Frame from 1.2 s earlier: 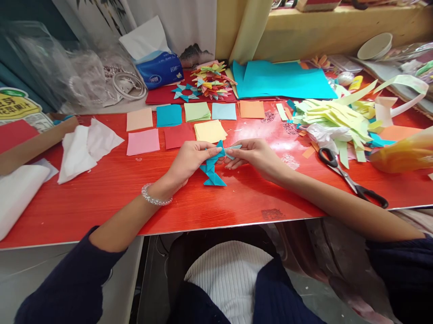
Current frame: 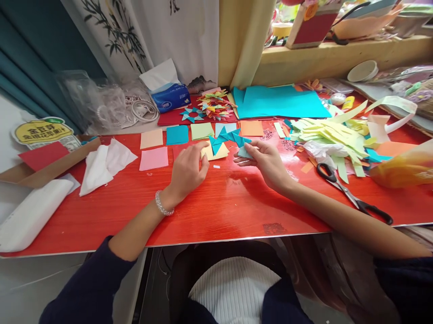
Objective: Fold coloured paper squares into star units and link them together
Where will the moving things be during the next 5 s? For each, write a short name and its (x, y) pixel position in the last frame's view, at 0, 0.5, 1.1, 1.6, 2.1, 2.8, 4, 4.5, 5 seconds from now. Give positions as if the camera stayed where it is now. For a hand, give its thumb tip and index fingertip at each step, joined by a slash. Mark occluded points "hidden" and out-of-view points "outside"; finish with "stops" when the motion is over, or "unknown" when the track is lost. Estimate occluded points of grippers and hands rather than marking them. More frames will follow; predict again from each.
teal linked origami star units: (227, 138) (222, 145) (220, 157) (211, 188) stops
light blue folded star unit: (244, 152) (240, 158) (236, 164) (231, 180) stops
left hand: (205, 156)/(210, 146) (200, 151)/(211, 142) (205, 156)/(220, 148) (211, 160)/(222, 155) (209, 157)/(216, 153) (209, 124)/(212, 124) (224, 129)/(221, 131) stops
right hand: (246, 142)/(244, 149) (242, 148)/(240, 154) (235, 157)/(232, 160) (225, 173)/(226, 176) (235, 138)/(226, 131) (232, 126)/(231, 129) (234, 120)/(231, 123) stops

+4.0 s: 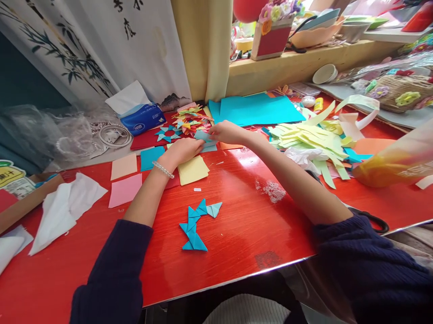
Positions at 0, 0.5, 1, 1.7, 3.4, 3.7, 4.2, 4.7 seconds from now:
few light blue paper squares: (204, 137) (205, 137) (205, 136) (205, 136) (233, 194) (231, 190) stops
left hand: (202, 147)/(201, 148) (202, 147)/(199, 144) (204, 150)/(200, 147) (201, 148)/(198, 146) (207, 150)/(210, 153) (237, 232)/(243, 217) (192, 246)/(189, 221) (158, 162)/(154, 149)
right hand: (211, 137)/(210, 139) (214, 138)/(211, 139) (214, 137)/(213, 139) (215, 136)/(214, 139) (240, 200)/(230, 179) (239, 201)/(229, 175) (239, 201)/(235, 164) (218, 178)/(213, 147)

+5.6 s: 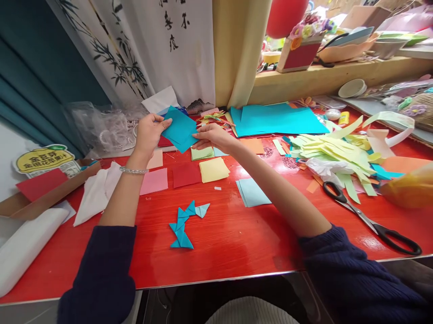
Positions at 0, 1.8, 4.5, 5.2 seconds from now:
stack of light blue paper squares: (221, 151) (221, 141) (197, 125) (199, 136)
stack of teal paper squares: (180, 129) (179, 152) (170, 124) (184, 121)
left hand: (173, 120)/(164, 122) (176, 148)/(176, 143) (170, 122)/(163, 119) (190, 130)/(187, 130)
right hand: (192, 136)/(194, 138) (228, 143)/(227, 145) (200, 120)/(199, 121) unknown

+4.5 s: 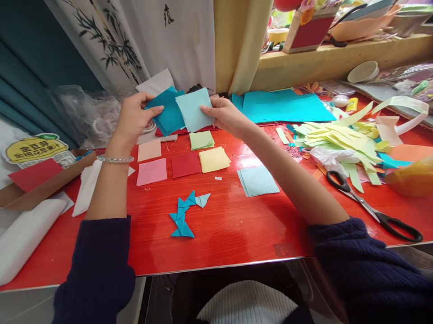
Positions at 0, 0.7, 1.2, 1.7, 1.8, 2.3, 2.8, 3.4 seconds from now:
stack of light blue paper squares: (196, 110) (198, 123) (199, 130) (202, 126) (201, 125) (200, 124) (173, 116) (172, 140)
stack of teal paper squares: (167, 111) (182, 107) (188, 125) hidden hidden hidden (157, 111) hidden
left hand: (166, 108)/(159, 105) (189, 117)/(186, 117) (196, 134)/(195, 126) (199, 135)/(197, 125) (198, 134)/(196, 125) (196, 132)/(194, 125) (167, 118)/(165, 115) (166, 143)/(163, 138)

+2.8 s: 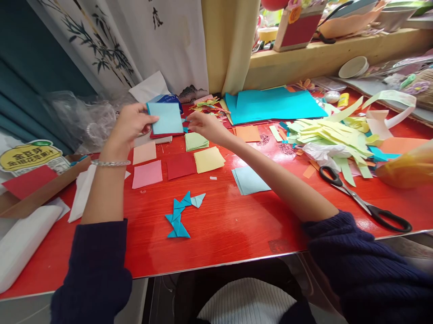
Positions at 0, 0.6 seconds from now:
stack of light blue paper squares: (166, 118) (167, 142)
left hand: (160, 120)/(158, 117) (161, 145)/(157, 141)
right hand: (190, 126)/(184, 122) (185, 145)/(183, 143)

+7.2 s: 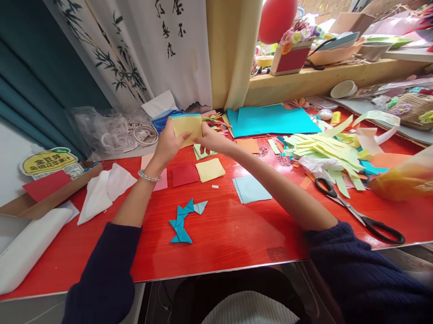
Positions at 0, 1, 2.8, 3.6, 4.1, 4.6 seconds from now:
stack of teal paper squares: (184, 114) (247, 142) hidden hidden hidden hidden
stack of light green paper squares: (203, 151) (203, 151) (205, 150) (194, 137) (174, 147) (174, 155)
few yellow paper squares: (187, 129) (243, 154) (271, 166) stops
left hand: (191, 131)/(181, 119) (233, 150)/(245, 138) (203, 155)/(197, 149) (192, 144)/(189, 132) (174, 153)/(174, 142) (173, 156)/(171, 143)
right hand: (192, 138)/(193, 131) (250, 157)/(245, 151) (271, 155)/(270, 151) (270, 150)/(268, 146) (268, 152)/(266, 152) (268, 153)/(265, 152)

